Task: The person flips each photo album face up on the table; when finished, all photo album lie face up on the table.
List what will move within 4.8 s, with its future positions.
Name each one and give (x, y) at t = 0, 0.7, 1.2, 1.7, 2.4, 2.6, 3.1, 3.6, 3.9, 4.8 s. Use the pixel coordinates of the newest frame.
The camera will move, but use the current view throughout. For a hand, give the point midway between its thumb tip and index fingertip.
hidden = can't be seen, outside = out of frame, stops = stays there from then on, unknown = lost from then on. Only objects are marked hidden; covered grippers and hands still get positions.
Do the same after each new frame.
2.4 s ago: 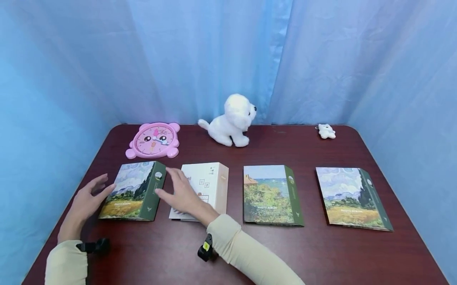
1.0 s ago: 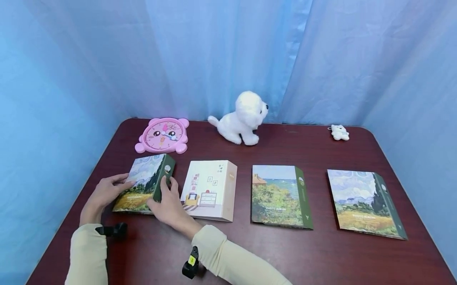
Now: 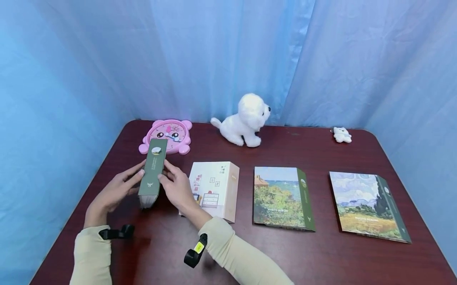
photo album with wheat field and cypress cover: (153, 173) (141, 172) (130, 174) (133, 180) (132, 184) stops
left hand: (151, 165) (136, 162) (124, 161) (122, 171) (119, 175) (117, 172) (130, 156) (160, 157) (175, 162) (200, 175)
right hand: (166, 165) (152, 166) (145, 181) (150, 186) (148, 190) (149, 188) (163, 167) (200, 154) (222, 156) (232, 175)

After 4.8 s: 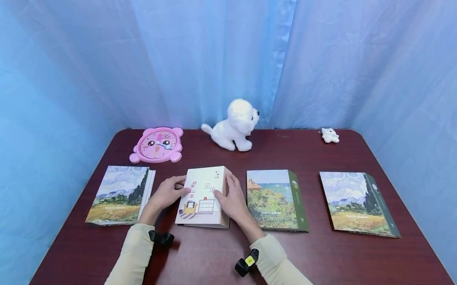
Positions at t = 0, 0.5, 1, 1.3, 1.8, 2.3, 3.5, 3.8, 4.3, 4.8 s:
cream photo album with cartoon room cover: (204, 196) (206, 194) (210, 190) (211, 189) (213, 188) (210, 185) (185, 187) (180, 189) (178, 192) (180, 193)
left hand: (193, 182) (196, 183) (204, 181) (208, 178) (210, 175) (207, 167) (185, 166) (176, 169) (170, 173) (170, 177)
right hand: (225, 180) (226, 177) (227, 171) (230, 170) (231, 168) (221, 165) (197, 172) (196, 181) (196, 186) (196, 188)

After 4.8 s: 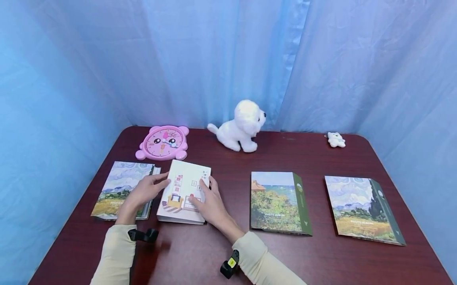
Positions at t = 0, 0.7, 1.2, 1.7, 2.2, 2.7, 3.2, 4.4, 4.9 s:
green photo album with seaside cottage cover: (280, 203) (280, 203) (280, 203) (280, 203) (280, 203) (280, 203) (282, 201) (294, 193) (294, 193)
left hand: (175, 175) (173, 177) (178, 164) (207, 166) (234, 175) (253, 186) (260, 189) (285, 187) (285, 185)
right hand: (200, 187) (201, 188) (219, 174) (251, 170) (282, 174) (300, 187) (297, 190) (310, 177) (310, 176)

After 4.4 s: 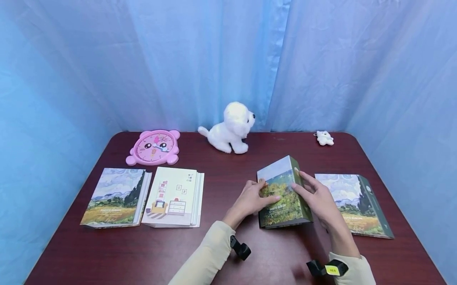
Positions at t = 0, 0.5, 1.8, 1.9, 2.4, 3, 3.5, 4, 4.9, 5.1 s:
green photo album with seaside cottage cover: (284, 192) (284, 192) (259, 187) (256, 187) (250, 192) (259, 196) (259, 196) (255, 197) stops
left hand: (276, 186) (276, 184) (254, 168) (253, 169) (243, 174) (247, 183) (244, 183) (240, 184) (257, 175) (272, 179)
right hand: (299, 175) (299, 175) (269, 172) (267, 174) (262, 184) (270, 185) (270, 187) (268, 188) (309, 184) (327, 184)

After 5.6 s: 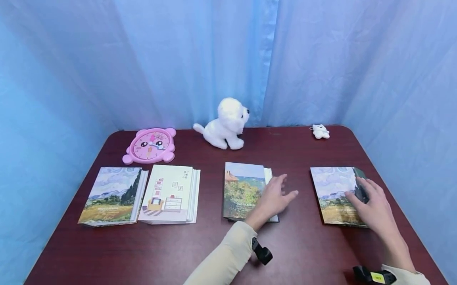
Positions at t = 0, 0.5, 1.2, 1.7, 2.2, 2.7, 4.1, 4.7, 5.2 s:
photo album with wheat field and cypress cover: (347, 196) (347, 196) (347, 197) (347, 192) (350, 189) (348, 188) (312, 188) (324, 194) (331, 195)
left hand: (295, 182) (313, 191) (324, 200) (323, 205) (336, 202) (337, 189) (307, 173) (309, 181) (313, 185)
right hand: (354, 183) (365, 191) (366, 193) (371, 189) (375, 181) (366, 180) (325, 185) (335, 186) (339, 188)

